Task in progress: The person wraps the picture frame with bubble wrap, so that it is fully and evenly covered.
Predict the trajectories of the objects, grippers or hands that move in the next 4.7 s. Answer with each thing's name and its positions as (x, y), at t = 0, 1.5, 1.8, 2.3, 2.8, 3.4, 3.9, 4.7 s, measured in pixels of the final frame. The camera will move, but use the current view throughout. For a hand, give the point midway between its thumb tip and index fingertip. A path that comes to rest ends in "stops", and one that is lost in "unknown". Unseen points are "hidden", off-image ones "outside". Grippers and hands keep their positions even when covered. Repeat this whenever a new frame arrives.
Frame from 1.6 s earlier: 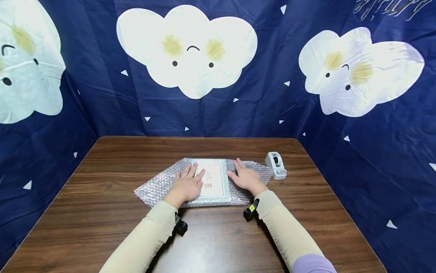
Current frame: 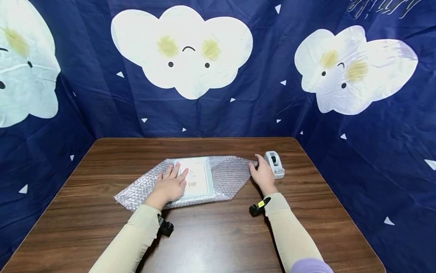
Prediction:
right hand: (248, 159) (246, 141) (242, 138) (230, 136) (217, 144) (204, 157) (198, 164) (196, 167)

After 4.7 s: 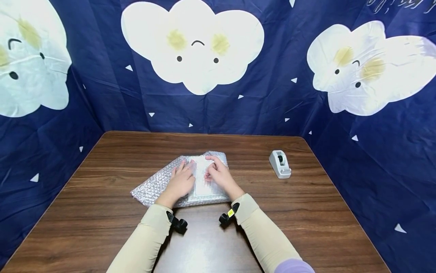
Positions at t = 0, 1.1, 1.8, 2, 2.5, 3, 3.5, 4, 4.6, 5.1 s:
right hand: (201, 164) (202, 162) (211, 160) (209, 163) (209, 163) (208, 165) (204, 173) (202, 176) (203, 175) (206, 170)

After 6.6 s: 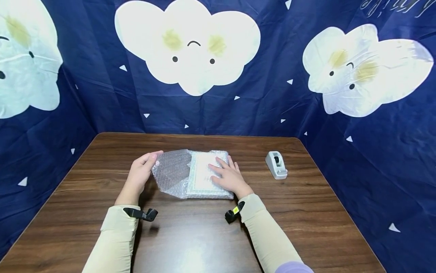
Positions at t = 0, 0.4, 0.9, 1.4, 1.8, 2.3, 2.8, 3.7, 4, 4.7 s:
bubble wrap sheet: (193, 174) (196, 175) (202, 175) (206, 175) stops
left hand: (152, 153) (161, 151) (173, 155) (186, 156) (192, 157) (198, 164) (196, 160) (193, 158) (190, 157) (191, 163)

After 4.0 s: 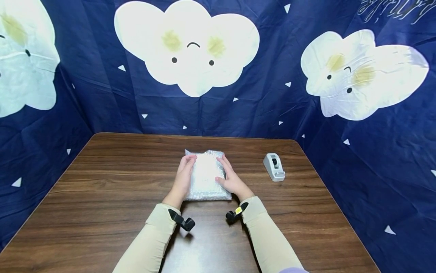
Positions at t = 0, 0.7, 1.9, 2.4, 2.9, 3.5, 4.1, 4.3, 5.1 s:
left hand: (188, 158) (189, 164) (188, 166) (192, 175) (192, 177) (192, 179) (195, 181) (198, 180) (200, 180)

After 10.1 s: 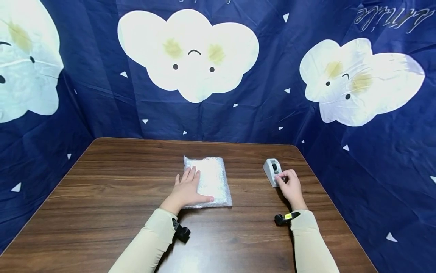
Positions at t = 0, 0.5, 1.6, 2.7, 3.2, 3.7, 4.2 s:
piece of clear tape: hidden hidden (282, 180) (281, 187) (283, 189) (270, 178) (251, 172)
right hand: (273, 178) (278, 177) (281, 187) (278, 193) (280, 194) (264, 183) (245, 175)

